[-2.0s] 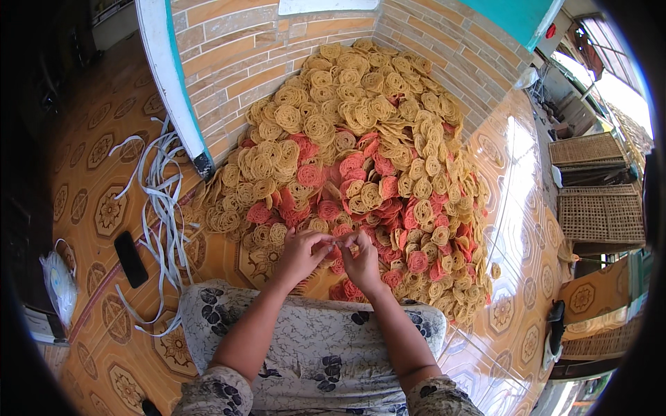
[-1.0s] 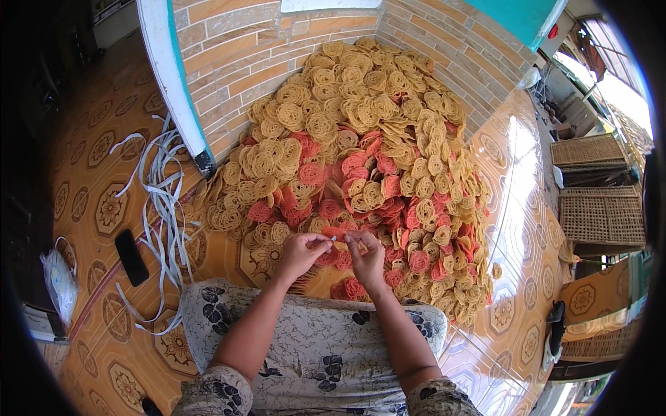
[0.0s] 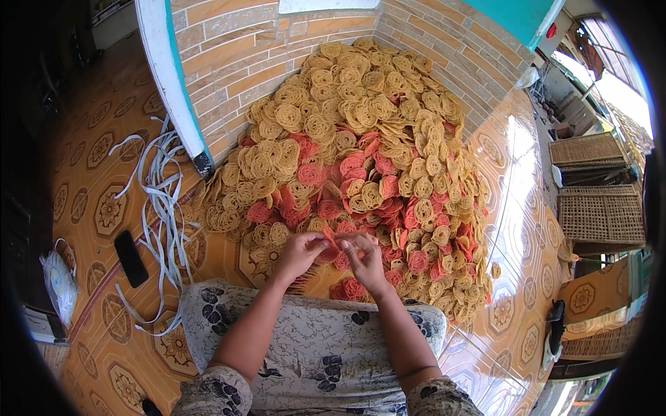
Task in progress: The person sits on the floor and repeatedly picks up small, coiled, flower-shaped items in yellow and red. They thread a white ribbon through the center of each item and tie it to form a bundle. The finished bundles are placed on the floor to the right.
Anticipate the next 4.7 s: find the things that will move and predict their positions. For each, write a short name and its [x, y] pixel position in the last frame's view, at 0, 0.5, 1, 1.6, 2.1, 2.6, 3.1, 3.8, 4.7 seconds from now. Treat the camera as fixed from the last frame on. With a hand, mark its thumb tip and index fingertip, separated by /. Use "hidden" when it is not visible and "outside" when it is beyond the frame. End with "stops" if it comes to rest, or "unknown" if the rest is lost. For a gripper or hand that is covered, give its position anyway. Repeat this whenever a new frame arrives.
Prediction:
bundle of yellow and red coils on a white ribbon: [304, 279] [326, 257] [309, 271] [310, 264] [322, 263] [321, 260] [334, 254] [312, 258] [307, 237]
left hand: [328, 242]/[328, 240] [329, 276]/[324, 269] [334, 320]/[319, 315] [333, 310]/[322, 301] [340, 312]/[337, 310] [340, 300]/[337, 287] [243, 226]/[243, 228] [212, 230]/[218, 225] [232, 228]/[241, 229]
right hand: [340, 248]/[340, 240] [357, 241]/[359, 239] [357, 250]/[355, 246] [358, 248]/[360, 245] [377, 240]/[380, 244] [373, 242]/[376, 245] [396, 240]/[397, 243] [391, 245]/[387, 245] [428, 221]/[422, 222]

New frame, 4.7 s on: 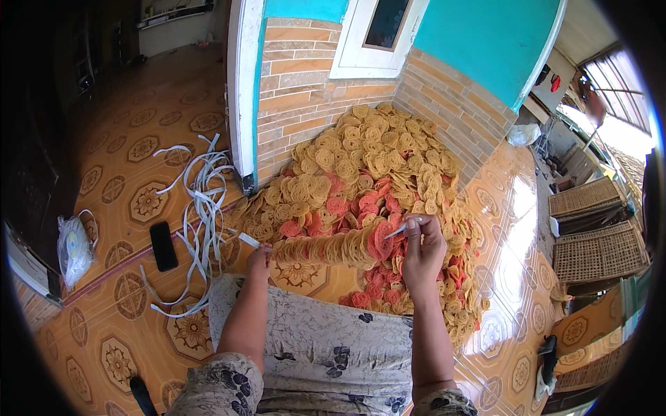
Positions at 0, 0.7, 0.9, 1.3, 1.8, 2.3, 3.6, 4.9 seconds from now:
bundle of yellow and red coils on a white ribbon: [331, 248] [328, 265] [323, 271] [319, 270] [316, 272] [322, 270] [318, 269] [326, 280]
left hand: [260, 242]/[267, 245] [262, 241]/[265, 244] [256, 245]/[258, 247] [249, 245]/[247, 245] [244, 248]/[246, 250] [248, 243]/[249, 246] [246, 245]/[246, 245] [339, 250]/[335, 255]
right hand: [418, 220]/[415, 222] [419, 280]/[416, 278] [410, 280]/[406, 279] [380, 276]/[377, 278] [381, 276]/[381, 279] [386, 277]/[386, 280] [382, 276]/[381, 277] [342, 259]/[342, 250]

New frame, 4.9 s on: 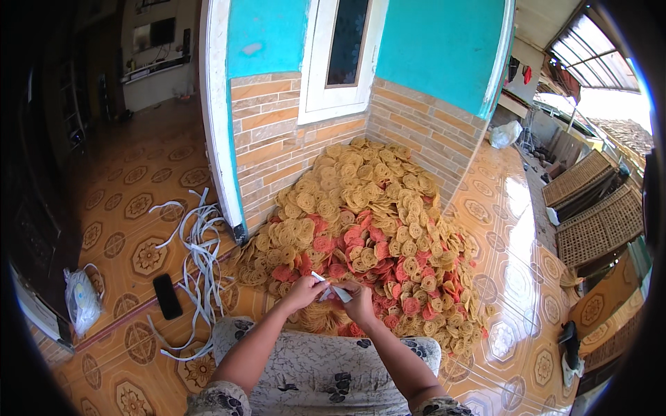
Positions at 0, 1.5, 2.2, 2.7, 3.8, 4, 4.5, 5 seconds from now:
left hand: [329, 285]/[327, 290] [296, 298]/[297, 301] [330, 288]/[332, 288] [328, 293]/[327, 294] [319, 302]/[311, 300] [308, 311]/[296, 313] [296, 297]/[299, 300] [277, 296]/[298, 299]
right hand: [332, 293]/[332, 284] [351, 301]/[350, 305] [338, 289]/[337, 287] [339, 285]/[339, 282] [328, 295]/[322, 302] [345, 295]/[343, 300] [349, 287]/[347, 290] [316, 293]/[314, 301]

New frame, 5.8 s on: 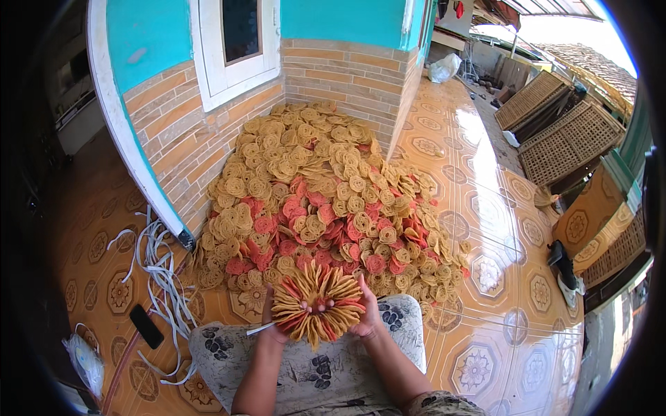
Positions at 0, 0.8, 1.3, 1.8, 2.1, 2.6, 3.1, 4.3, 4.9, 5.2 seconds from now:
bundle of yellow and red coils on a white ribbon: [317, 304] [490, 306] [483, 325] stops
wide white ribbon: hidden hidden hidden hidden [175, 324] [179, 286] [301, 285] [304, 285] stops
left hand: [266, 280]/[311, 285] [251, 284]/[266, 281] [252, 280]/[260, 275] [154, 293]/[154, 288] [182, 326]/[177, 323] [181, 292]/[182, 294] [303, 297]/[300, 300] [299, 294]/[292, 290] [306, 298]/[301, 291] [301, 292]/[303, 293]
right hand: [362, 275]/[330, 282] [495, 288]/[488, 295] [447, 312]/[471, 293] [313, 319]/[316, 317] [322, 308]/[323, 304] [313, 305]/[314, 303] [306, 294]/[305, 300] [312, 291]/[311, 294] stops

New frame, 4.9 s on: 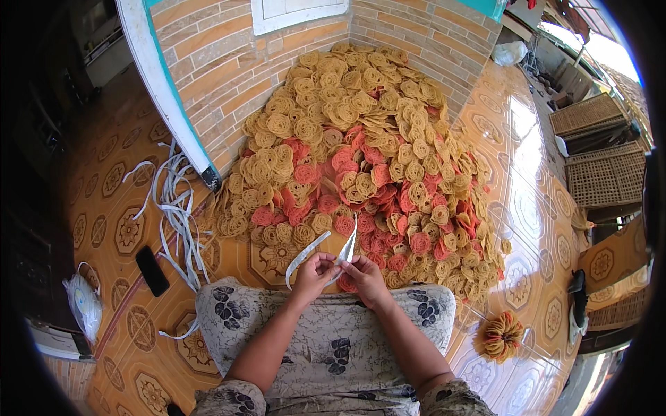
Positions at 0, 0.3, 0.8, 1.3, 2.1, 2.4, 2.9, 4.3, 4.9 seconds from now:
wide white ribbon: [344, 254] [343, 253] [342, 254] [344, 254] [337, 248] [347, 256] [346, 257] [333, 241] [330, 243]
left hand: [338, 267]/[334, 258] [335, 261]/[337, 261] [337, 263]/[337, 264] [340, 265]/[341, 265] [335, 259]/[332, 261] [340, 264]/[337, 264] [338, 262]/[336, 263] [328, 253]/[330, 255] [327, 251]/[332, 253]
right hand: [344, 261]/[345, 262] [343, 264]/[341, 264] [345, 263]/[344, 264] [344, 264]/[344, 261] [344, 265]/[335, 268] [348, 259]/[344, 262] [345, 261]/[344, 267] [426, 244]/[424, 240] [352, 255]/[348, 259]

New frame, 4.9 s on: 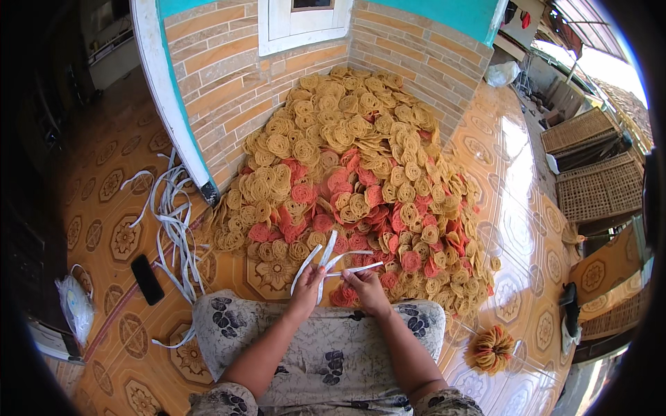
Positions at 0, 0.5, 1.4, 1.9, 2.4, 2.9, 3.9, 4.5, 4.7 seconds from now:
wide white ribbon: [325, 260] [141, 264] [160, 329] hidden hidden hidden hidden hidden hidden
thin white ribbon strip: [359, 268] [417, 282] [296, 317] [74, 376] [204, 349] [299, 263] [280, 286] [290, 313] [290, 313]
left hand: [322, 267]/[326, 270] [97, 250]/[103, 253] [279, 279]/[289, 282] unknown
right hand: [345, 272]/[341, 275] [492, 272]/[488, 274] [323, 336]/[324, 324] unknown

